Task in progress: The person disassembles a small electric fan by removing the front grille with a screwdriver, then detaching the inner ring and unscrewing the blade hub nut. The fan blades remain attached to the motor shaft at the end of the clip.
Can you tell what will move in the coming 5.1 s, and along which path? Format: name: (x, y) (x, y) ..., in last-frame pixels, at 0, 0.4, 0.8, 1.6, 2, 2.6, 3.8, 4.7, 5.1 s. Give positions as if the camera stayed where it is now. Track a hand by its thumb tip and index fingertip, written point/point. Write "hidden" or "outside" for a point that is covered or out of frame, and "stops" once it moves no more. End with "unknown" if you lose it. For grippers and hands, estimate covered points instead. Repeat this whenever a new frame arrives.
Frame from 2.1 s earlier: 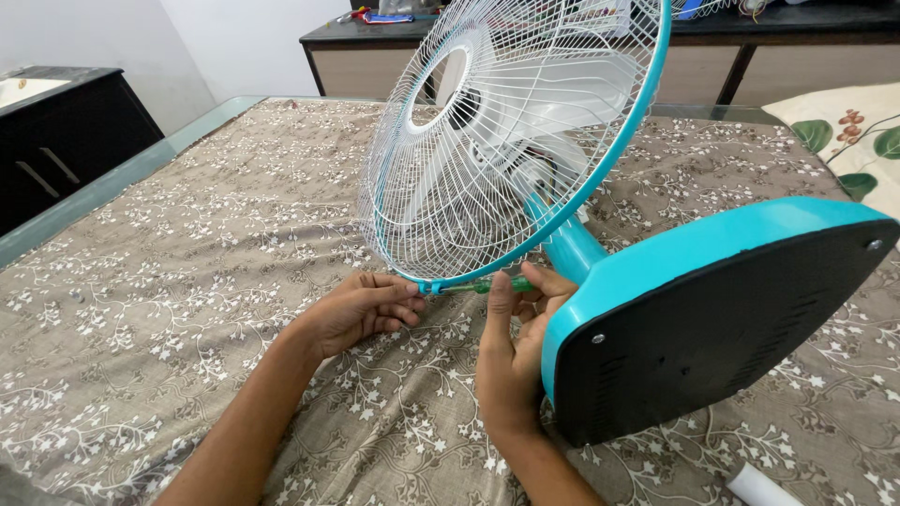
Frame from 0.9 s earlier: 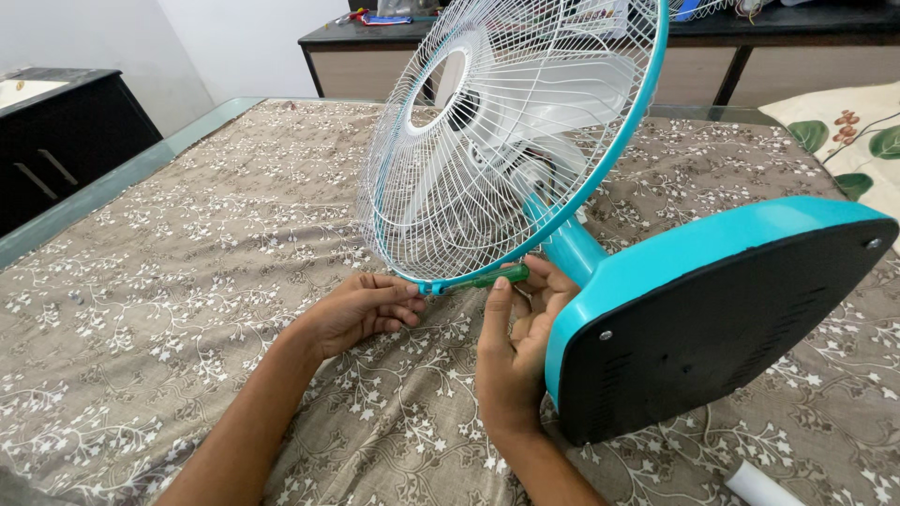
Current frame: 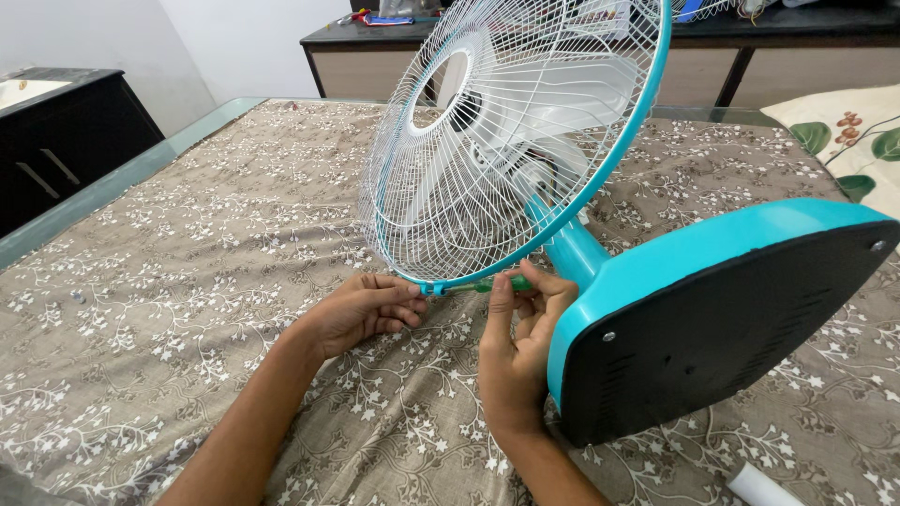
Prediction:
right hand: (499, 283)/(520, 267) (509, 287)/(515, 266) (493, 280)/(507, 262) (507, 284)/(523, 240) (506, 279)/(512, 246) (507, 284)/(523, 243) (506, 284)/(515, 248) (502, 285)/(516, 246) (485, 279)/(496, 259)

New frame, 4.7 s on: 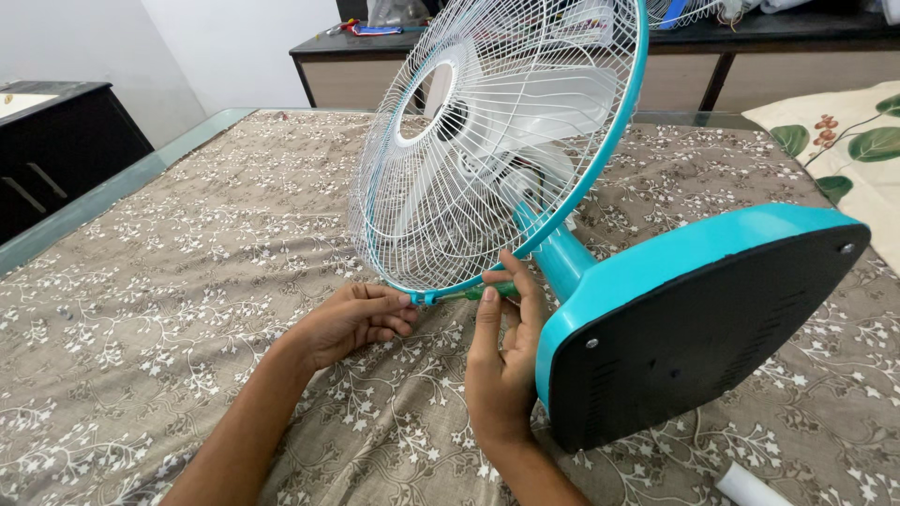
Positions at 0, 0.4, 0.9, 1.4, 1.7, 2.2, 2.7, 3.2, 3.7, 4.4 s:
right hand: (489, 293)/(502, 254) (472, 287)/(483, 267) (496, 289)/(502, 254) (475, 289)/(491, 260) (484, 286)/(490, 264) (496, 293)/(502, 257) (496, 289)/(493, 267) (492, 294)/(502, 258) (487, 285)/(493, 260) (478, 287)/(485, 265)

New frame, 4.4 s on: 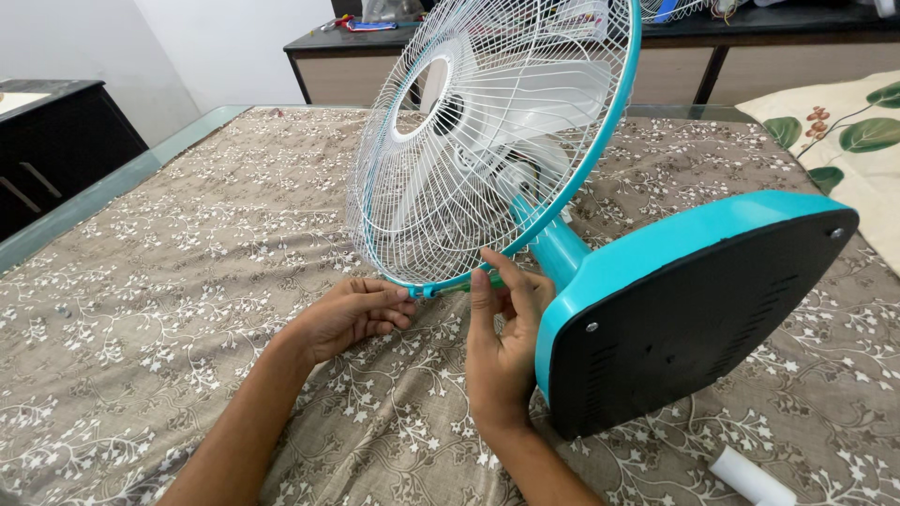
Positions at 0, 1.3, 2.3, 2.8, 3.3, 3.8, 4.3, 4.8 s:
right hand: (475, 278)/(482, 256) (489, 280)/(513, 262) (490, 281)/(516, 259) (478, 279)/(501, 273) (481, 282)/(500, 274) (488, 285)/(505, 263) (485, 279)/(502, 253) (472, 280)/(478, 261)

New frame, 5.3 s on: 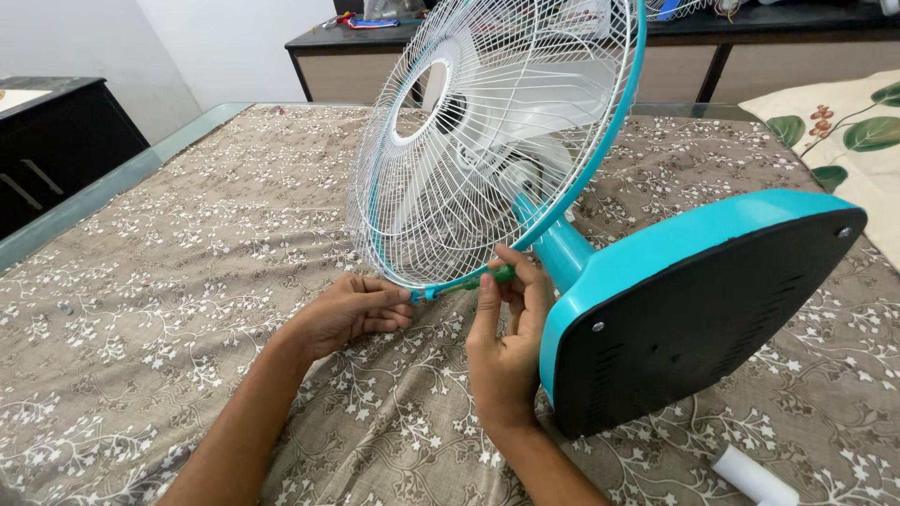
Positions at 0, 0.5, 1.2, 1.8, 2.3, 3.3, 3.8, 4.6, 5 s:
green-handled screwdriver: (474, 282) (477, 285) (476, 295) (437, 311) (422, 334) (415, 368) (419, 375) stops
white wire front grille: (451, 135) (451, 135) (451, 135) (451, 135) (451, 135) (451, 135) (451, 135) (187, 146) (78, 86)
teal plastic grille ring: (596, 162) (563, 145) (561, 113) (516, 129) (517, 148) (530, 149) (541, 146) (523, 135) (526, 135)
left hand: (398, 294)/(407, 299) (398, 293)/(409, 296) (394, 299)/(400, 301) (385, 296)/(402, 304) (383, 301)/(400, 313) (382, 306)/(393, 312) (357, 294)/(365, 311) (283, 266)/(296, 287) (270, 262)/(166, 248)
right hand: (483, 278)/(498, 248) (494, 283)/(496, 256) (483, 291)/(479, 274) (408, 311)/(401, 300) (386, 368)/(374, 354) (376, 395)/(384, 387) (371, 314)/(439, 248) (260, 143)/(293, 128) (66, 161)/(59, 131)

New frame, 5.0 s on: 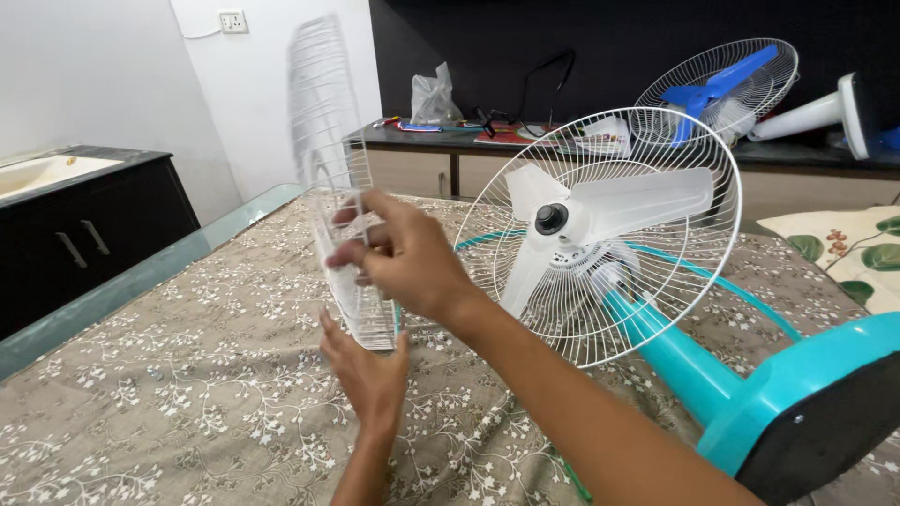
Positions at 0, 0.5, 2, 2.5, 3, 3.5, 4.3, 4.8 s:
white wire front grille: (337, 190) (245, 276) (246, 305) stops
teal table fan with white blades: (668, 351) (668, 351) (668, 351) (668, 351) (668, 351) (669, 340) (719, 329) (734, 312)
left hand: (407, 337)/(319, 319) (376, 338)/(336, 357) (232, 359)/(169, 412) (318, 325)/(228, 323) (482, 350)/(479, 304) (524, 379)/(524, 355) (578, 404)/(581, 393) (526, 361)/(547, 361)
right hand: (344, 248)/(338, 225) (246, 377)/(241, 328) (400, 393)/(398, 373) (480, 404)/(480, 356) (578, 424)/(569, 380) (705, 402)/(773, 356) (879, 382)/outside outside

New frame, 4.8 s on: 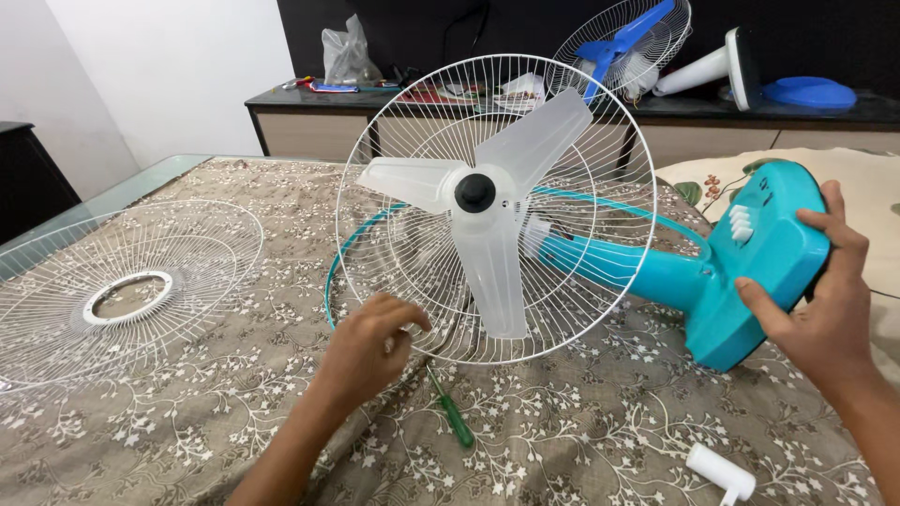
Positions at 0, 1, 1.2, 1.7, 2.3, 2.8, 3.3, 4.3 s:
teal plastic grille ring: (537, 191) (536, 187) (537, 187) (537, 193) (560, 160) (375, 20) (351, 78) (351, 50)
left hand: (405, 331)/(427, 329) (350, 380)/(370, 357) (351, 369)/(370, 352) (354, 357)/(366, 347) (346, 336)/(354, 327) (329, 331)/(334, 321) (358, 342)/(375, 325) (398, 365)/(403, 345)
right hand: (739, 284)/(806, 216) (711, 288)/(679, 272) (694, 282)/(680, 274) (692, 221)/(674, 213) (710, 160)/(704, 157) (608, 75)/(593, 71) (440, 372)/(420, 355) (418, 380)/(402, 345)

